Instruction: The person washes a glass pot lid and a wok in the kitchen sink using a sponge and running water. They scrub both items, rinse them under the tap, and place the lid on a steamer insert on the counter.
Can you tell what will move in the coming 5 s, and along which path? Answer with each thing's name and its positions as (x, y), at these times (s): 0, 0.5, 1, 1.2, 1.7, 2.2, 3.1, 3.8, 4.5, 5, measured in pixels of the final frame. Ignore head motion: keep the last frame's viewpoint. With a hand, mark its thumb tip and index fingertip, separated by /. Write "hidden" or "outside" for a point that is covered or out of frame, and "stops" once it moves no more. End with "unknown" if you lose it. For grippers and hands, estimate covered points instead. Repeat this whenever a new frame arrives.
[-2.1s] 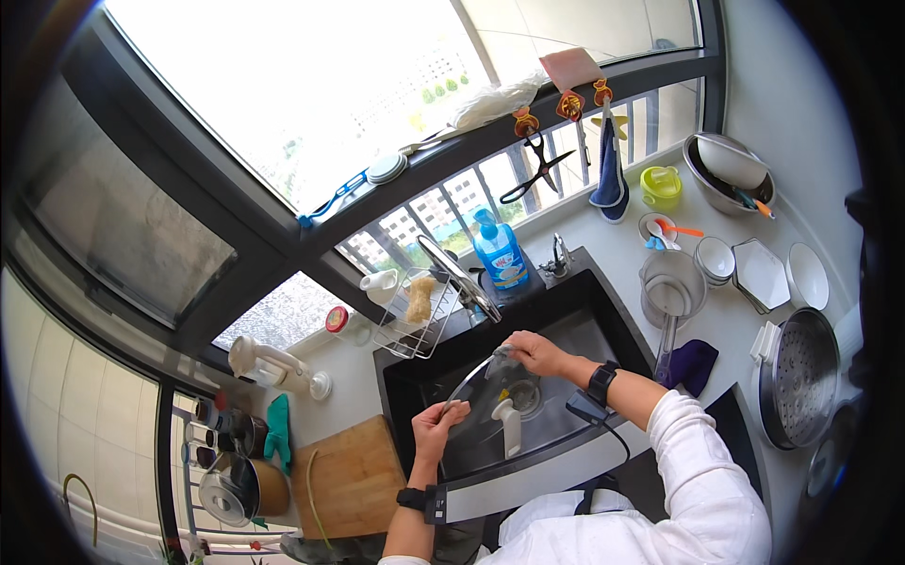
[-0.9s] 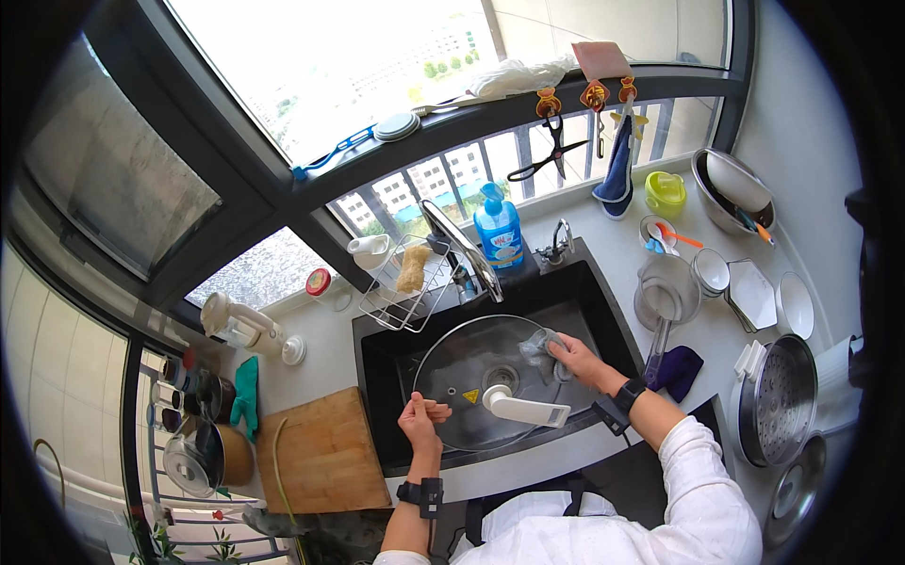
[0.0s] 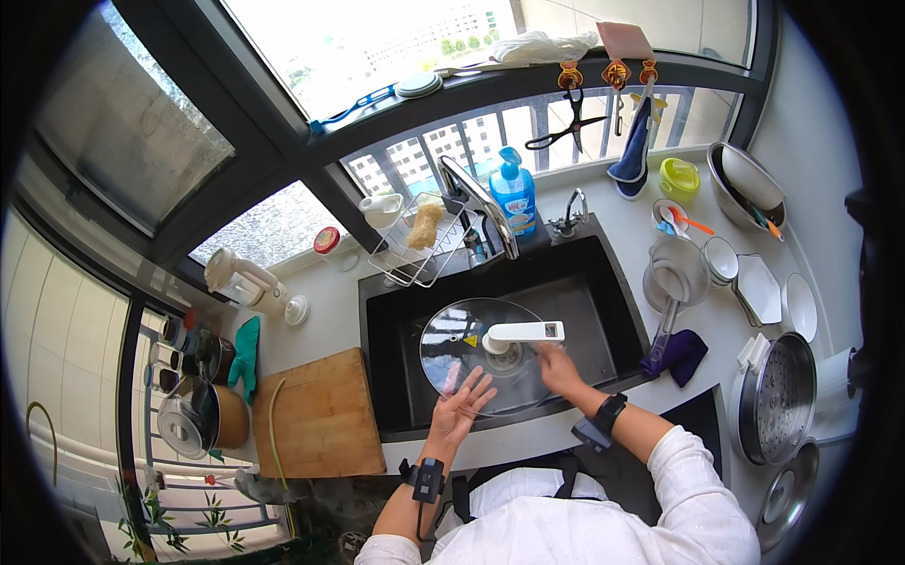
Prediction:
glass pot lid with white handle: (486, 356) (470, 365) (463, 367) (469, 366) (479, 365) (482, 359) (482, 357) (479, 352) (488, 354) (493, 354)
grey dishcloth: (542, 353) (513, 360) (525, 352) (531, 352) (542, 348) (541, 352) (546, 345) (547, 350) (549, 352) (528, 342)
left hand: (469, 392)/(459, 363) (462, 409)/(445, 375) (452, 417)/(435, 379) (459, 417)/(440, 380) (465, 414)/(446, 378) (464, 403)/(450, 366) (463, 407)/(447, 370) (459, 405)/(444, 366) (470, 405)/(457, 366) (481, 395)/(465, 359)
right hand: (537, 361)/(533, 345) (516, 355)/(512, 353) (517, 345)/(512, 345) (521, 341)/(520, 348) (531, 343)/(524, 344) (528, 354)/(525, 347) (532, 330)/(533, 340) (530, 336)/(528, 344) (531, 351)/(531, 351) (508, 326)/(514, 338)

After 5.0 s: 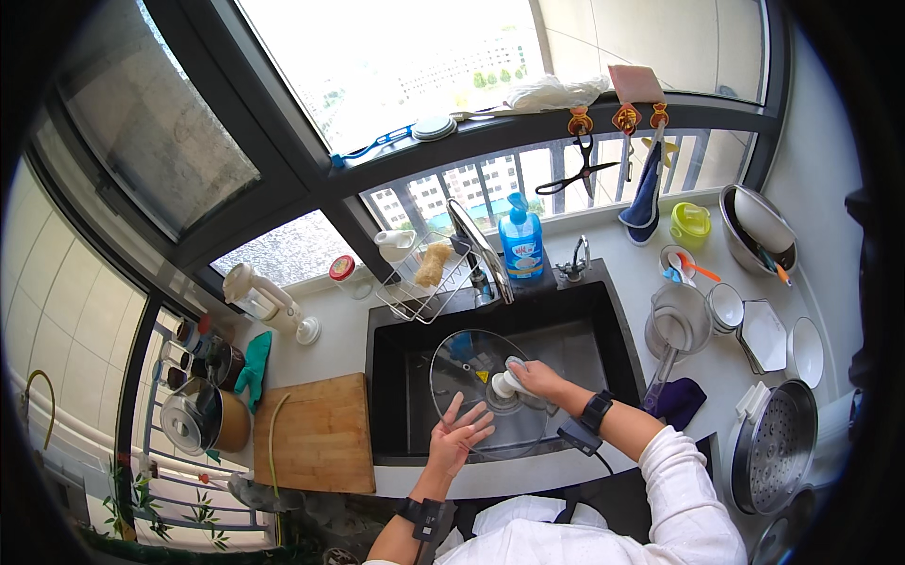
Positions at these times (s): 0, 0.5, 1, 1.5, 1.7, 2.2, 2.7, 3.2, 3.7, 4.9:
glass pot lid with white handle: (489, 391) (483, 396) (475, 393) (465, 390) (468, 392) (470, 386) (473, 390) (478, 397) (478, 397) (479, 385)
grey dishcloth: (526, 383) (541, 391) (542, 377) (511, 390) (504, 393) (480, 395) (474, 375) (481, 396) (512, 388) (538, 395)
left hand: (472, 430)/(462, 394) (458, 433)/(448, 401) (456, 427)/(441, 398) (458, 422)/(437, 397) (467, 424)/(445, 395) (478, 426)/(458, 398) (478, 430)/(459, 398) (462, 435)/(444, 408) (456, 433)/(443, 409) (471, 428)/(464, 406)
right hand: (506, 366)/(513, 378) (525, 382)/(529, 389) (544, 357)/(535, 370) (517, 397)/(523, 388) (502, 407)/(504, 392) (468, 406)/(473, 392) (463, 392)/(462, 381) (489, 423)/(480, 411) (505, 399)/(497, 395) (536, 394)/(530, 393)

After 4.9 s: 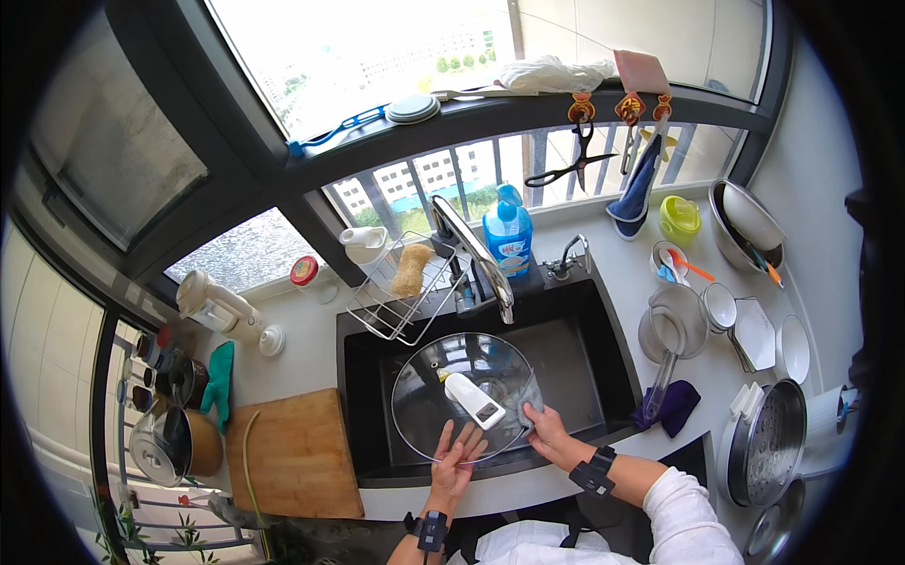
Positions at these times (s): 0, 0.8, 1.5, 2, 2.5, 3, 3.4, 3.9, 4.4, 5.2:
glass pot lid with white handle: (464, 397) (456, 396) (474, 407) (487, 400) (478, 401) (483, 398) (490, 403) (480, 404) (491, 397) (498, 396)
grey dishcloth: (527, 403) (505, 429) (529, 378) (546, 377) (555, 336) (499, 369) (502, 373) (523, 388) (504, 365) (477, 357)
left hand: (460, 445)/(450, 421) (454, 446)/(442, 420) (431, 447)/(436, 435) (455, 419)/(444, 402) (463, 425)/(450, 406) (470, 418)/(455, 403) (476, 425)/(462, 406) (471, 433)/(457, 412) (477, 427)/(462, 407) (481, 428)/(477, 407)
right hand: (525, 402)/(519, 401) (510, 413)/(507, 414) (534, 368)/(524, 372) (549, 360)/(542, 367) (549, 339)/(552, 339) (505, 411)/(497, 383) (506, 413)/(500, 395) (524, 402)/(516, 389) (504, 402)/(497, 388) (502, 388)/(475, 385)

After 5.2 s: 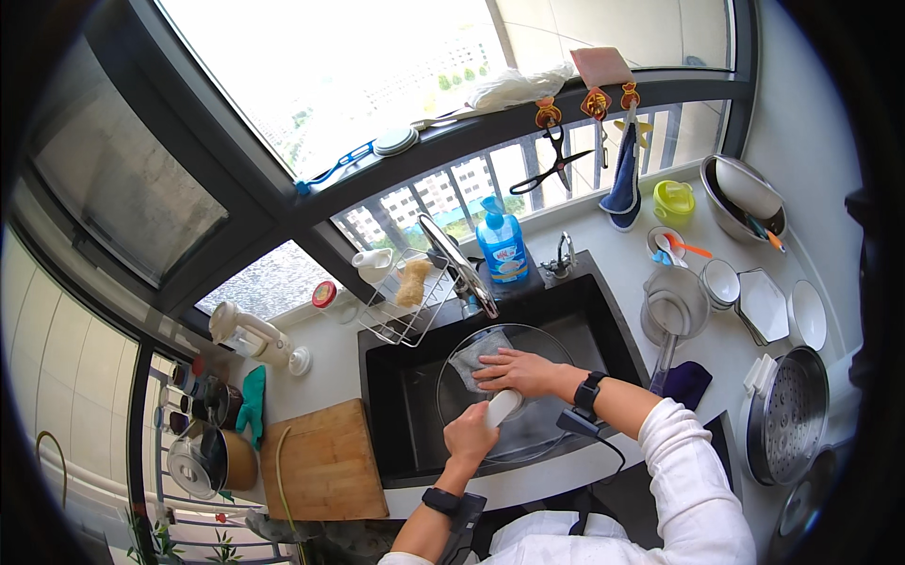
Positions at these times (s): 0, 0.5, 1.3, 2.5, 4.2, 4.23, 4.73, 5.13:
glass pot lid with white handle: (506, 393) (496, 394) (490, 395) (466, 388) (457, 393) (457, 393) (472, 395) (473, 396)
grey dishcloth: (484, 357) (491, 355) (526, 360) (497, 402) (531, 375) (533, 377) (539, 395) (539, 395)
left hand: (493, 424)/(487, 405) (482, 424)/(477, 407) (479, 430)/(466, 415) (475, 410)/(472, 410) (470, 412)/(465, 414) (471, 413)/(464, 414) (491, 412)/(480, 413) (481, 414)/(474, 411)
right hand: (510, 385)/(484, 383) (513, 384)/(490, 374) (540, 350)/(540, 346) (522, 387)/(523, 386) (538, 377)/(539, 370) (543, 379)/(543, 371) (549, 361)/(544, 364) (534, 344)/(531, 342)

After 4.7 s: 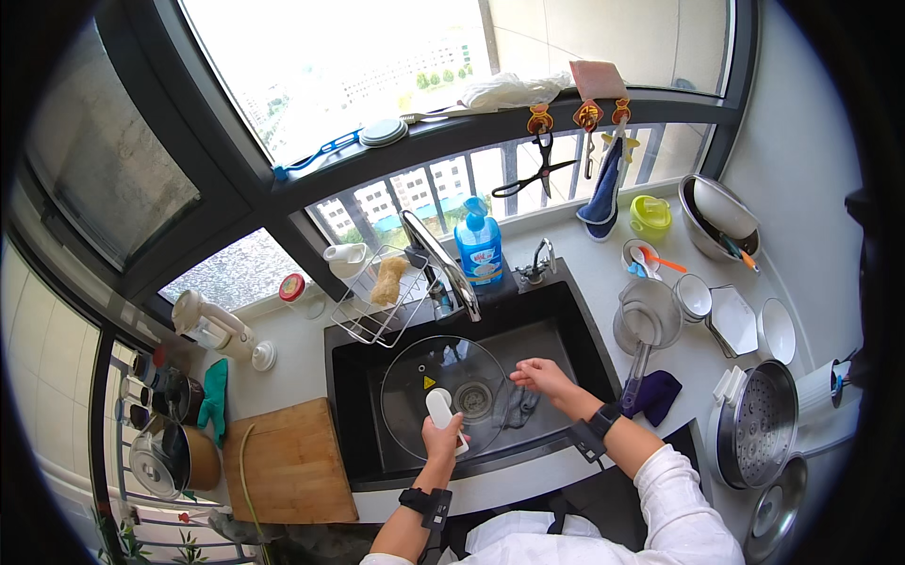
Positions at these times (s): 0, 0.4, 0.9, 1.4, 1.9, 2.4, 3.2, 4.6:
glass pot lid with white handle: (443, 397) (444, 399) (457, 400) (483, 392) (480, 402) (486, 397) (484, 390) (480, 383)
left hand: (462, 415)/(450, 415) (452, 417)/(445, 414) (468, 410)/(463, 408) (495, 406)/(491, 403) (490, 400)/(488, 403) (496, 393)/(495, 396) (500, 401)/(495, 401) (494, 395)/(487, 391)
right hand: (521, 365)/(516, 369) (506, 348)/(503, 345) (503, 325)/(498, 304) (489, 315)/(474, 308) (497, 333)/(493, 337) (487, 355)/(486, 363) (473, 324)/(474, 320) (471, 320)/(473, 319)

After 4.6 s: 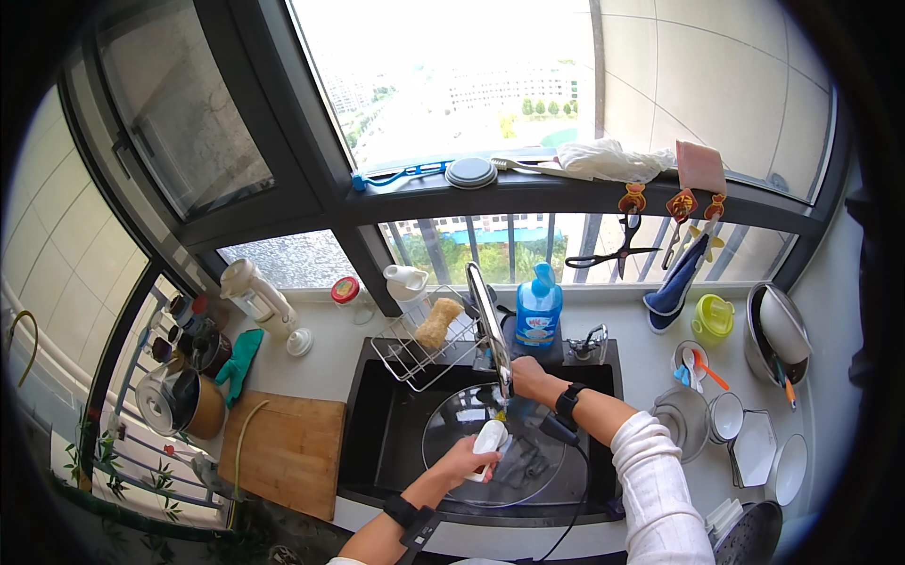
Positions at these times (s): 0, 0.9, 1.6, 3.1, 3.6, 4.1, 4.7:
glass pot lid with white handle: (493, 442) (498, 449) (553, 440) (541, 445) (538, 441) (535, 437) (532, 445)
left hand: (502, 458)/(497, 451) (504, 468)/(500, 459) (512, 459)/(513, 438) (487, 443)/(488, 433) (486, 443)/(486, 431) (513, 410)/(513, 405) (464, 421)/(462, 423)
right hand: (508, 376)/(510, 376) (536, 410)/(539, 405) (596, 437)/(592, 441) (592, 455)/(589, 457) (592, 453)/(589, 454) (579, 447)/(576, 449) (594, 457)/(586, 457)

